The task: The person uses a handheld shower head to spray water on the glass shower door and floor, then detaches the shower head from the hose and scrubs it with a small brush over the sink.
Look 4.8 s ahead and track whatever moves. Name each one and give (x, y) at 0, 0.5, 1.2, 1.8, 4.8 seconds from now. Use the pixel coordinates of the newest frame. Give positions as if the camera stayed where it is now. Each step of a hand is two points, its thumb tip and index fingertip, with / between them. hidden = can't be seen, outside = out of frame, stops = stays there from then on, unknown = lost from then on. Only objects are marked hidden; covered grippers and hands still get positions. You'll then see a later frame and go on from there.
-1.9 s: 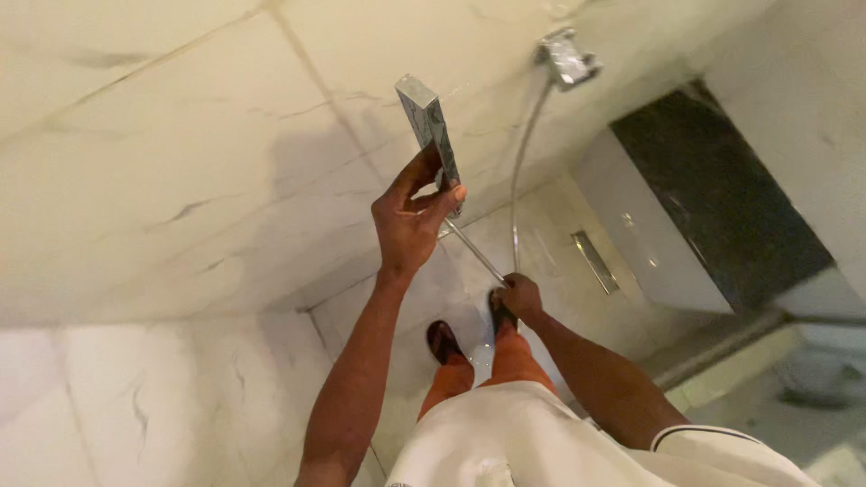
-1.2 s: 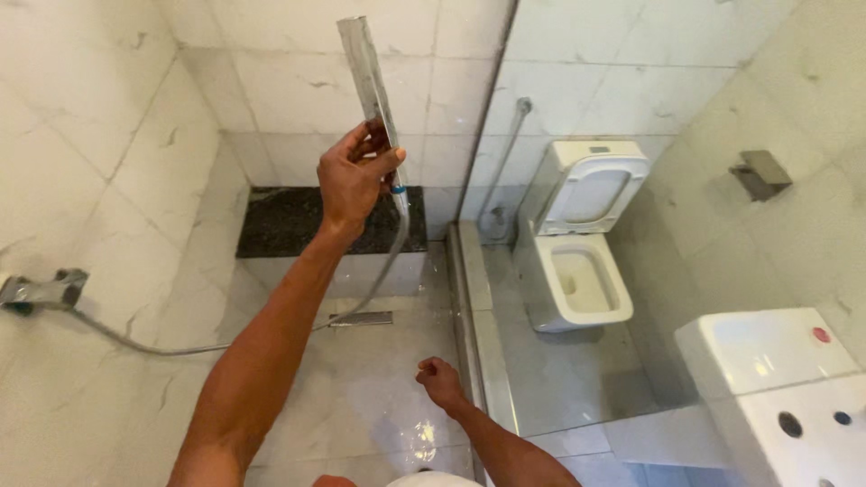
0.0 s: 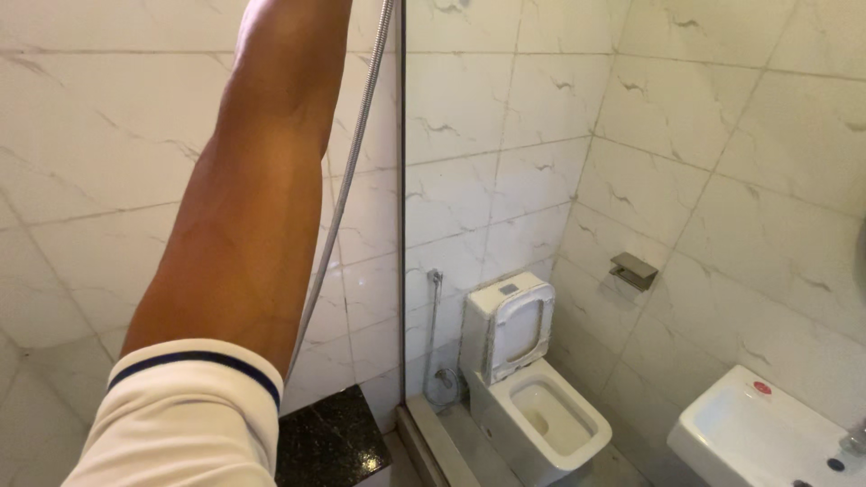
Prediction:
chrome handheld shower head: hidden hidden (865, 178) (664, 280) hidden
flexible metal shower hose: (345, 189) (473, 243) outside outside outside
left hand: (389, 124)/(384, 126) (475, 118)/(467, 125) outside/(849, 165) (660, 306)/(651, 269) outside
right hand: (422, 445)/(442, 433) (433, 428)/(457, 416) (593, 402)/(597, 339) (657, 314)/(693, 278) unknown

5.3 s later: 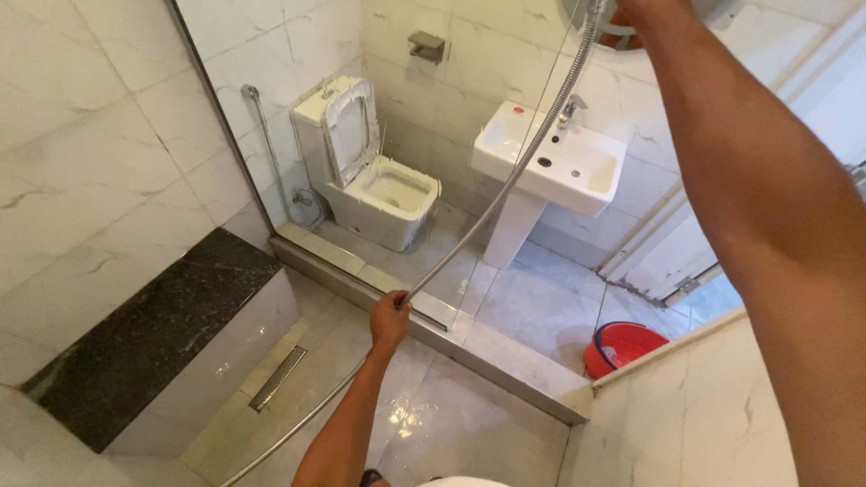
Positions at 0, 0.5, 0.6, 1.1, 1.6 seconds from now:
chrome handheld shower head: hidden (531, 99) (530, 103) (524, 159) (477, 128)
flexible metal shower hose: (406, 299) (377, 343) (373, 347) (367, 364) (362, 363)
left hand: (411, 303)/(406, 293) (379, 352)/(373, 347) (378, 356)/(372, 352) (371, 375)/(365, 370) (366, 376)/(359, 372)

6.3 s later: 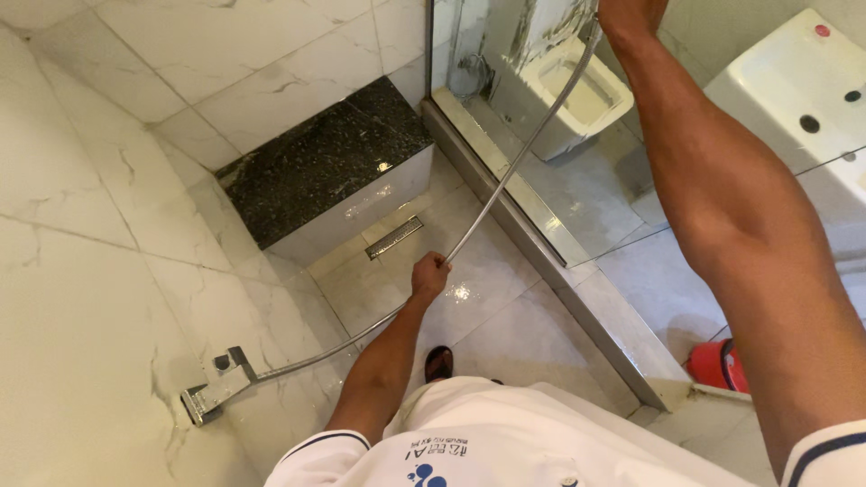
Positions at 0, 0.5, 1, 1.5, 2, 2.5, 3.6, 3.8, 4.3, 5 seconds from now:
chrome handheld shower head: hidden hidden hidden (738, 130) (739, 176) (724, 178) (669, 147) (655, 138) hidden hidden
flexible metal shower hose: (449, 258) (451, 261) (459, 266) (471, 283) (475, 294) (468, 300) (452, 301) (449, 301) (444, 299) (438, 299)
left hand: (450, 263)/(444, 260) (452, 266)/(445, 263) (460, 272)/(454, 268) (470, 286)/(464, 279) (474, 296)/(470, 288) (464, 302)/(461, 294) (450, 301)/(449, 294) (450, 302)/(447, 294) (444, 300)/(441, 294) (440, 301)/(437, 295)

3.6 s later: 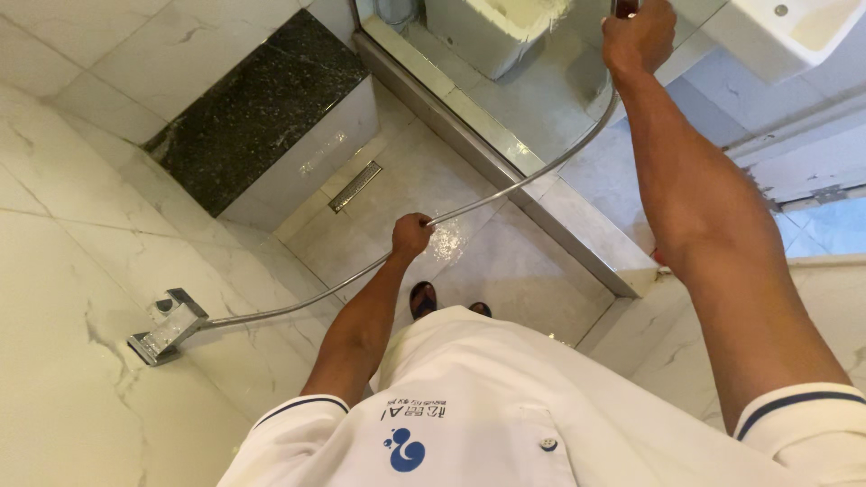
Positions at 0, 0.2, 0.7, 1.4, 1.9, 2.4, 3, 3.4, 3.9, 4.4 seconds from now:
chrome handheld shower head: (622, 7) outside hidden hidden hidden (593, 16) (593, 35) (597, 46) (570, 31) hidden
right hand: (607, 18)/(633, 10) (591, 9)/outside outside outside (564, 9)/(579, 2) (579, 33)/(599, 17) (597, 59)/(598, 46) (608, 66)/(606, 55) (575, 49)/(578, 36) unknown

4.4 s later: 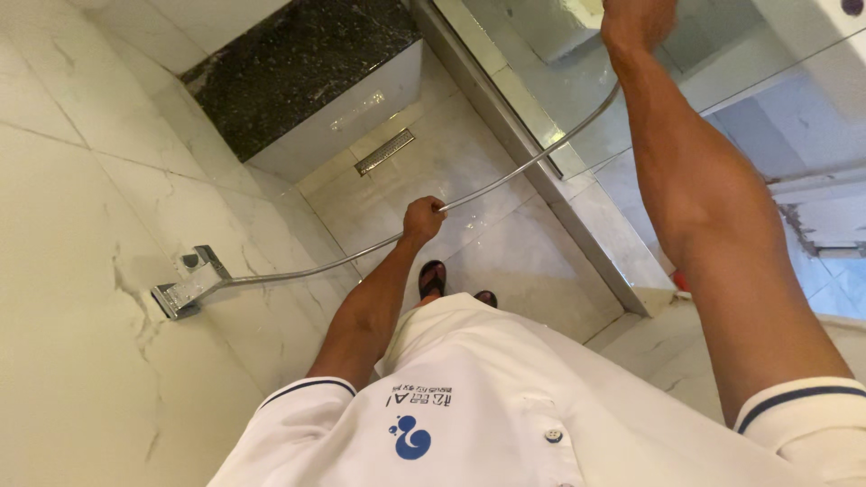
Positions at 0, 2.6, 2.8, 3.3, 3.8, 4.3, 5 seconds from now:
chrome handheld shower head: hidden hidden hidden hidden (635, 107) (688, 102) outside
flexible metal shower hose: (444, 207) (444, 215) (443, 220) (432, 235) (435, 245) (451, 244) (573, 215)
left hand: (445, 214)/(441, 209) (445, 220)/(441, 215) (445, 225)/(440, 218) (433, 240)/(430, 232) (436, 251)/(434, 242) (451, 246)/(449, 238) (566, 213)/(560, 204)

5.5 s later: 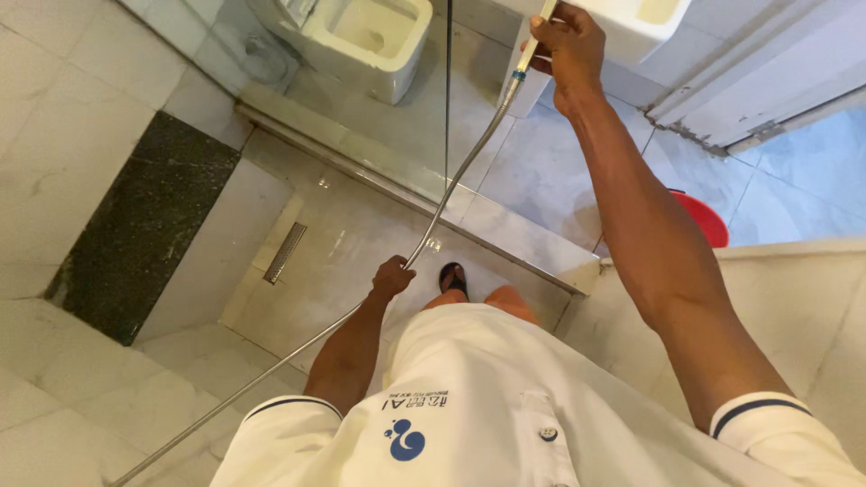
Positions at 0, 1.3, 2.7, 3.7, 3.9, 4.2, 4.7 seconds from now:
chrome handheld shower head: (540, 24) outside hidden outside outside outside outside
flexible metal shower hose: (399, 276) (583, 142) (635, 113) (683, 136) (633, 168) (546, 196) (540, 158)
left hand: (417, 272)/(405, 260) (557, 101)/(542, 112) outside (596, 12)/(566, 36) (550, 83)/(527, 98) (512, 135)/(495, 141) (508, 74)/(476, 77)
right hand: (534, 19)/(545, 7) outside unknown

